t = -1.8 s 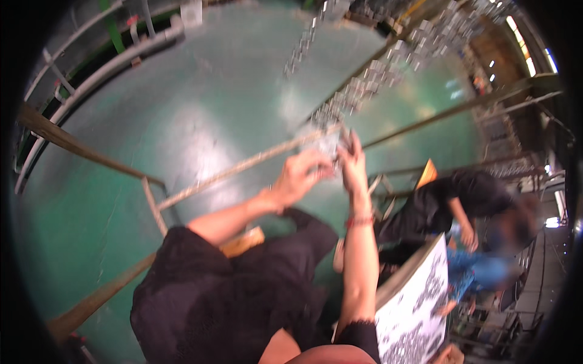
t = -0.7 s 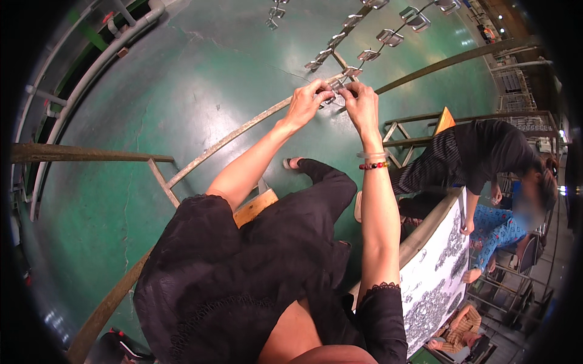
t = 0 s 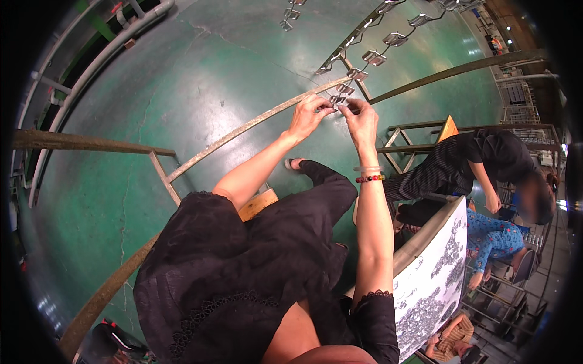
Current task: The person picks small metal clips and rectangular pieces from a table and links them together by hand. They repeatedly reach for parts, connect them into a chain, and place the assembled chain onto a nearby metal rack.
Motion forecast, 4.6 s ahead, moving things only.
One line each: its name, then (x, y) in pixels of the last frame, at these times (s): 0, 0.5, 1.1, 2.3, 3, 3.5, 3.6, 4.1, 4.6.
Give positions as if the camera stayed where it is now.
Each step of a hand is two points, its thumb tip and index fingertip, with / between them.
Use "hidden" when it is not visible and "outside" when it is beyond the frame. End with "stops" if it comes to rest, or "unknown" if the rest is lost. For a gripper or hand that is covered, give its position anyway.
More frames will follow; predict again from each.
short chain of metal buckles and hooks: (326, 107) (315, 116) (301, 127) (301, 102) (294, 90) (297, 106) (297, 110) (291, 130) (360, 192)
long chain of metal buckles and hooks: (394, 40) (384, 39) (361, 45) (359, 45) (360, 48) (371, 49) stops
rectangular metal buckle: hidden hidden hidden hidden hidden (369, 116) (377, 132) (380, 209) (378, 306)
left hand: (332, 112)/(329, 107) (320, 111)/(319, 105) (312, 114)/(311, 109) (309, 83)/(308, 80) (302, 92)/(294, 82) (290, 93)/(292, 88) (290, 95)/(292, 90) (288, 113)/(292, 109) (365, 165)/(370, 164)
right hand: (342, 106)/(348, 103) (335, 102)/(338, 102) (322, 88)/(322, 83) (331, 91)/(319, 66) (325, 97)/(313, 69) (368, 127)/(368, 106) (375, 142)/(376, 122) (379, 213)/(379, 201) (385, 309)/(390, 303)

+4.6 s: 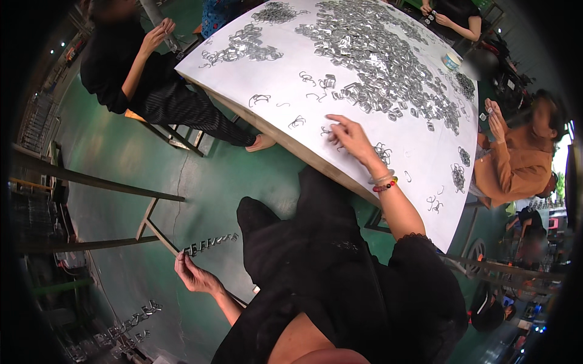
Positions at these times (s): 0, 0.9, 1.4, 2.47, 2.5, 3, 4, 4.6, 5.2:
short chain of metal buckles and hooks: (210, 243) (280, 170) (271, 173) (271, 162) (271, 162) (279, 163) (278, 190) (284, 189) (296, 184)
rectangular metal buckle: (333, 138) (342, 94) hidden hidden hidden hidden hidden hidden hidden
small wire hook: hidden hidden hidden (407, 177) (407, 177) (407, 177) hidden hidden (438, 164)
left hand: (185, 259)/(182, 256) (258, 170)/(258, 166) (251, 172)/(251, 168) (255, 166)/(256, 160) (256, 165)/(255, 160) (266, 167)/(265, 164) (274, 192)/(271, 191) (279, 190)/(278, 188) (284, 183)/(285, 181)
right hand: (334, 128)/(327, 119) (349, 92)/(342, 85) (376, 110)/(372, 103) (437, 115)/(438, 115) (441, 115)/(443, 115) (385, 107)/(382, 103) (324, 101)/(324, 98) (356, 111)/(356, 109) (441, 162)/(440, 157)

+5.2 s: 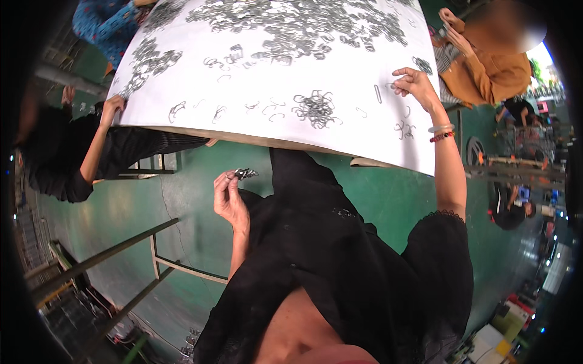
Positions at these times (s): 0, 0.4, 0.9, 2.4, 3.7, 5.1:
short chain of metal buckles and hooks: (244, 174) (246, 165) (228, 169) (232, 167) (243, 151) (240, 160)
small wire hook: (392, 87) (408, 113) (357, 76) (231, 152) hidden hidden
left hand: (234, 179)/(232, 177) (222, 171)/(221, 168) (221, 172)/(218, 171) (235, 166)/(230, 160) (212, 92)/(212, 76) (238, 165)/(233, 161)
right hand: (397, 83)/(393, 77) (404, 107)/(401, 104) (358, 66)/(356, 66) (233, 152)/(219, 147) (241, 143)/(236, 136) (317, 58)/(322, 59)

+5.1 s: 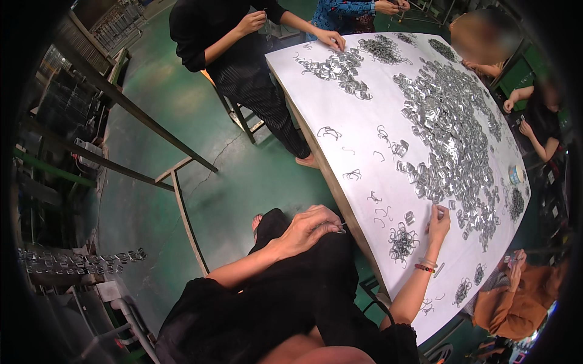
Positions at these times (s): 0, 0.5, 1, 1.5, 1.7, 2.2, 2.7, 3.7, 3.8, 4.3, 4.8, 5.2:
short chain of metal buckles and hooks: (341, 228) (325, 233) (321, 235) (318, 210) (328, 228) (338, 211) (339, 212) (340, 214) (337, 217) (338, 211) (338, 206) (324, 203)
bunch of dark wire hooks: (380, 49) (380, 49) (380, 49) (380, 49) (380, 49) (380, 49) (382, 45) hidden hidden (380, 122) stops
rectangular metal buckle: (439, 213) (417, 208) (350, 202) (327, 211) (324, 229) hidden hidden hidden hidden hidden hidden hidden
small wire hook: hidden hidden hidden hidden hidden hidden hidden hidden hidden hidden (375, 136) (335, 173)
left hand: (336, 229)/(336, 224) (325, 226)/(325, 223) (310, 220)/(314, 220) (309, 212)/(310, 210) (305, 204)/(304, 189) (390, 81)/(379, 63) (380, 55)/(371, 42) unknown
right hand: (434, 205)/(435, 209) (413, 213)/(417, 207) (354, 209)/(352, 193) (327, 218)/(328, 206) (329, 229)/(328, 222) (337, 226)/(337, 217) (340, 213)/(342, 204) (343, 215)/(342, 209) (341, 215)/(341, 209) (339, 209)/(336, 203) (338, 200)/(339, 190) (344, 183)/(344, 175)

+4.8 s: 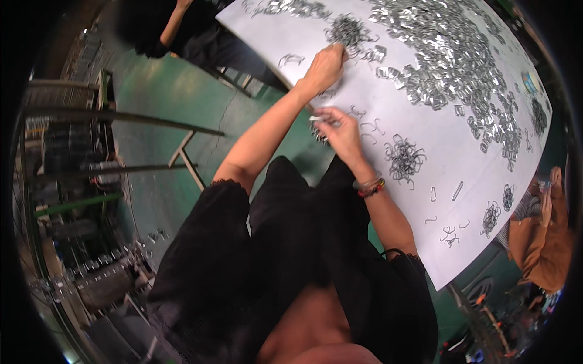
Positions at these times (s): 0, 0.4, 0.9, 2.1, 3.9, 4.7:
short chain of metal buckles and hooks: (319, 130) (298, 130) (278, 143) (310, 162) (267, 154) (296, 140)
small wire hook: (344, 49) (290, 93) (292, 76) hidden hidden hidden
rectangular metal buckle: hidden hidden hidden hidden (410, 80) (304, 109)
left hand: (345, 59)/(342, 57) (290, 95)/(291, 91) (280, 80)/(282, 75) (364, 59)/(359, 57) (260, 115)/(263, 108) (296, 129)/(294, 123)
right hand: (317, 124)/(315, 113) (310, 103)/(309, 95) (287, 122)/(286, 114) (308, 161)/(305, 155) (417, 87)/(405, 70) (306, 114)/(309, 100)

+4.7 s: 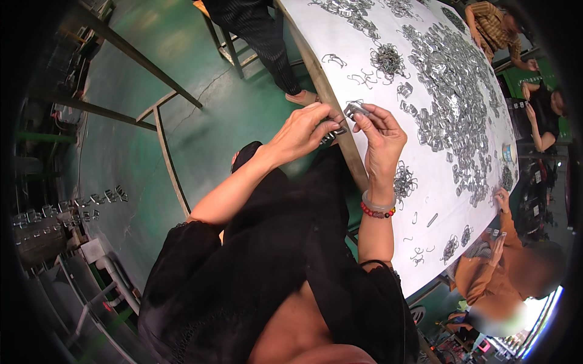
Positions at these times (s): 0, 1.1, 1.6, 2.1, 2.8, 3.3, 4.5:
short chain of metal buckles and hooks: (332, 136) (350, 128) (344, 144) (341, 140) (334, 156) (345, 142) (355, 151)
rectangular metal buckle: (354, 111) (352, 125) (344, 139) (346, 131) (352, 139) (361, 133) hidden
small wire hook: hidden hidden (399, 80) (374, 80) (358, 121) (359, 126) (371, 137)
left hand: (336, 126)/(336, 119) (358, 92)/(361, 86) (389, 82)/(393, 81) (371, 75)/(370, 77) (349, 124)/(349, 117) (352, 133)/(352, 126) (364, 141)/(367, 136)
right hand: (356, 116)/(361, 106) (355, 130)/(356, 123) (348, 143)/(346, 135) (349, 137)/(350, 129) (354, 143)/(358, 134) (359, 139)/(363, 131) (387, 140)/(391, 131)

